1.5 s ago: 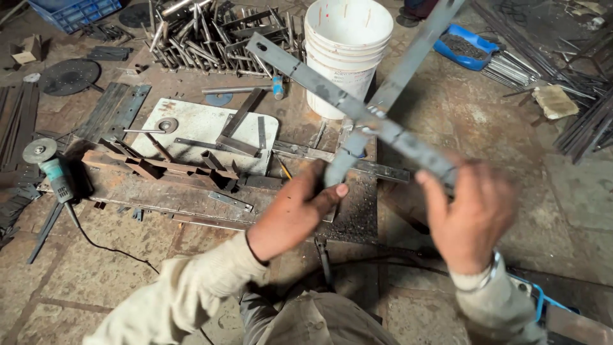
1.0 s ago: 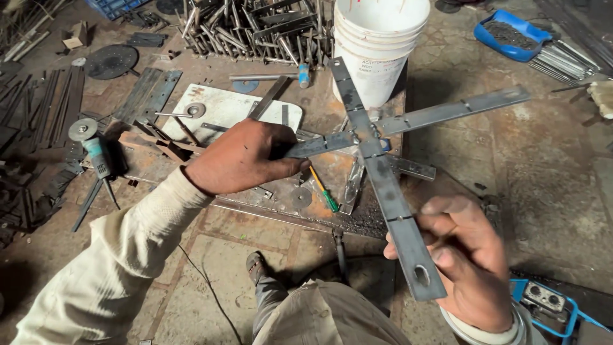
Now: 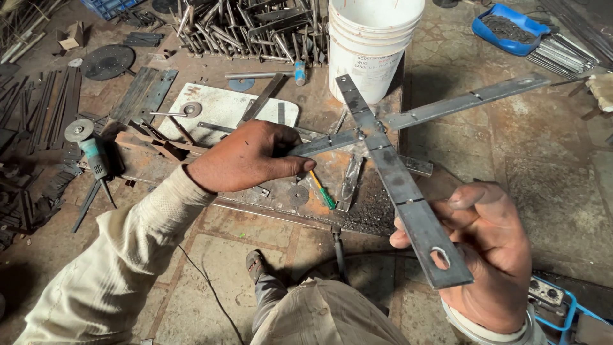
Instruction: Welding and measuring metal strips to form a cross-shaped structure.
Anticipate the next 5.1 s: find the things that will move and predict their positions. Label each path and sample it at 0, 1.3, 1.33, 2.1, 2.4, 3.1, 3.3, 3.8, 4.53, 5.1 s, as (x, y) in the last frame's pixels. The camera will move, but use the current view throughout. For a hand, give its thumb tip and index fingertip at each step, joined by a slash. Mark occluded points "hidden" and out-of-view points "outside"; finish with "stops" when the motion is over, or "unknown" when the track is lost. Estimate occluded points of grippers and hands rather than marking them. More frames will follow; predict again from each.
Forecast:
welded cross of flat metal strips: (372, 132) (395, 84) (395, 84) (482, 88) (475, 89) (470, 94) (464, 94) (437, 86) (148, 155) (88, 146)
steel try square: (262, 101) (262, 101) (262, 101) (262, 101) (262, 101) (262, 101) (262, 101) (262, 101) (262, 101) (245, 97)
left hand: (311, 169)/(289, 166) (364, 154)/(368, 166) (373, 152)/(382, 162) (469, 237)/(500, 195) (453, 248)/(486, 202) (438, 256)/(474, 212) (431, 257)/(469, 209) (396, 225)/(434, 196) (164, 207)/(176, 210) (113, 182)/(128, 189)
right hand: (439, 251)/(456, 207) (465, 142)/(501, 129) (462, 134)/(505, 124) (555, 126)/outside (558, 127)/outside (563, 129)/outside (555, 129)/outside (513, 120)/(581, 116) (355, 155)/(362, 146) (288, 151)/(296, 138)

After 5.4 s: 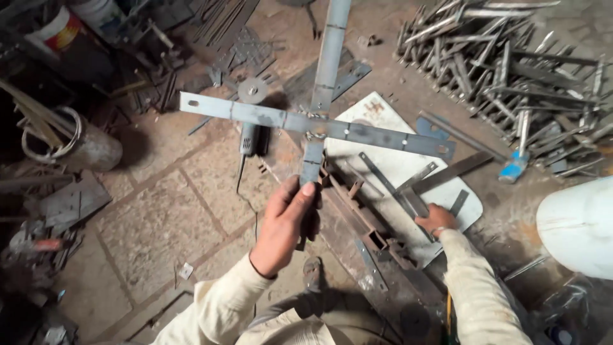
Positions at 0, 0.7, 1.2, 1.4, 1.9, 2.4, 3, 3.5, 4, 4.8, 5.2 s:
welded cross of flat metal strips: (317, 126) (535, 307) outside outside outside outside outside outside outside outside outside
steel try square: (436, 179) outside outside outside outside outside outside outside outside outside outside
left hand: (307, 189)/(315, 198) outside outside outside outside outside outside outside outside outside outside
right hand: (416, 217)/(429, 211) outside outside outside outside outside outside outside outside outside outside

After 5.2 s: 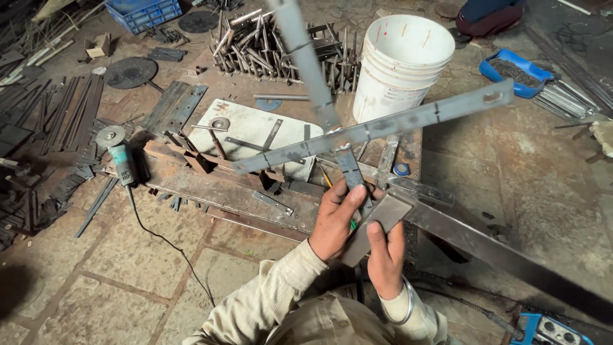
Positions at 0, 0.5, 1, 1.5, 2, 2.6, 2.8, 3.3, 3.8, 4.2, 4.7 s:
welded cross of flat metal strips: (338, 140) (313, 159) (273, 196) (286, 193) (300, 201) (293, 199) (289, 202) (287, 201) (299, 195) (291, 191) (272, 193)
steel try square: (450, 231) (445, 228) (395, 207) (421, 208) (412, 202) (358, 161) (350, 161) (357, 164) (359, 165) (402, 179) (390, 169)
left hand: (360, 190)/(371, 190) (350, 223)/(343, 215) (281, 141)/(277, 139) (256, 170)/(254, 172) (265, 178)/(264, 181) (261, 176)/(264, 175) (259, 177)/(264, 175) (260, 176)/(266, 176) (259, 180)/(265, 180) (260, 181)/(256, 179) (237, 170)/(241, 166)
right hand: (373, 225)/(380, 198) (372, 223)/(373, 216) (347, 212)/(347, 205) (395, 212)/(393, 215) (393, 227)/(390, 232) (350, 208)/(357, 197) (344, 204)/(350, 190) (346, 207)/(352, 194) (357, 221)/(365, 210) (380, 221)/(387, 217) (370, 211)/(376, 208)

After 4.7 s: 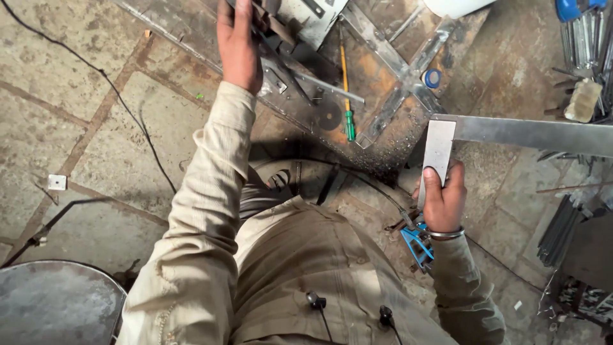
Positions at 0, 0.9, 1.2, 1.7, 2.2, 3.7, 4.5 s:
welded cross of flat metal strips: (290, 71) (275, 79) (280, 91) (330, 110) (492, 81) outside hidden
steel try square: (490, 131) (464, 101) (477, 67) (451, 115) (437, 167) (586, 216) (511, 222)
left hand: (245, 3)/outside (233, 7)/outside (237, 14)/(237, 4) (464, 10)/outside outside outside/(581, 218) unknown
right hand: (428, 169)/(433, 165) (392, 127)/(410, 113) (410, 125)/(421, 126) (405, 165)/(402, 151) (414, 205)/(411, 183) (571, 217)/(557, 206) (495, 207)/(486, 198)

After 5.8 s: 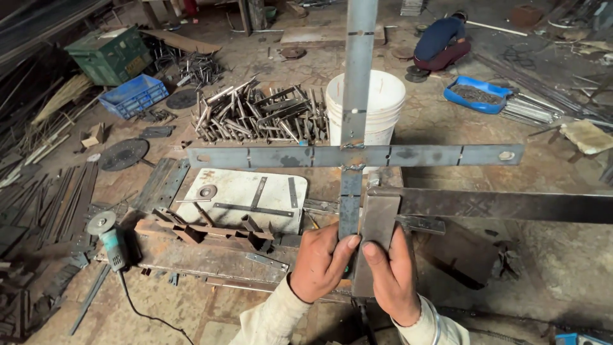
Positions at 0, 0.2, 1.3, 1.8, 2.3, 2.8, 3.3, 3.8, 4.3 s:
welded cross of flat metal strips: (352, 156) (359, 162) (368, 171) (366, 174) (346, 178) (336, 182) (322, 168) (347, 223) (348, 237)
steel try square: (445, 204) (448, 203) (459, 199) (458, 201) (464, 203) (452, 207) (495, 217) (456, 196) (434, 209)
left hand: (356, 238)/(350, 241) (360, 242)/(355, 247) (368, 250)/(358, 255) (368, 254)/(357, 257) (357, 257)/(356, 262) (348, 259)/(345, 263) (302, 220)/(300, 223) (300, 266)/(295, 264) (300, 280)/(297, 276)
right hand: (373, 244)/(370, 220) (375, 245)/(373, 220) (380, 243)/(380, 216) (381, 243)/(379, 216) (372, 246)/(375, 221) (368, 251)/(373, 224) (418, 257)/(421, 236) (415, 267)/(411, 245) (398, 282)/(391, 262)

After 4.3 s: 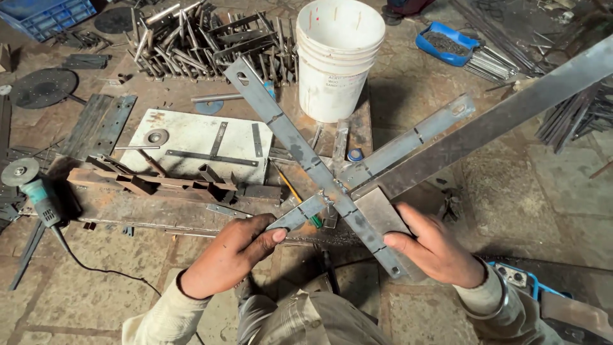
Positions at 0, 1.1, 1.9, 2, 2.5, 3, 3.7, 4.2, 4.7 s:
welded cross of flat metal strips: (333, 190) (325, 196) (322, 197) (322, 197) (321, 196) (324, 197) (327, 201) (236, 216) (253, 229)
steel try square: (431, 160) (430, 155) (426, 156) (426, 157) (426, 156) (425, 155) (414, 170) (375, 225) (318, 149)
left hand: (282, 237)/(277, 232) (278, 238)/(271, 233) (279, 239)/(274, 238) (279, 240)/(274, 240) (279, 239)/(273, 243) (280, 239)/(271, 241) (276, 243)/(269, 242) (223, 249)/(217, 254) (236, 255)/(229, 261)
right hand: (387, 236)/(378, 215) (381, 238)/(376, 214) (381, 238)/(378, 216) (381, 238)/(377, 216) (381, 236)/(374, 212) (381, 236)/(378, 214) (381, 239)/(375, 220) (369, 228)/(361, 234) (313, 201)/(317, 200)

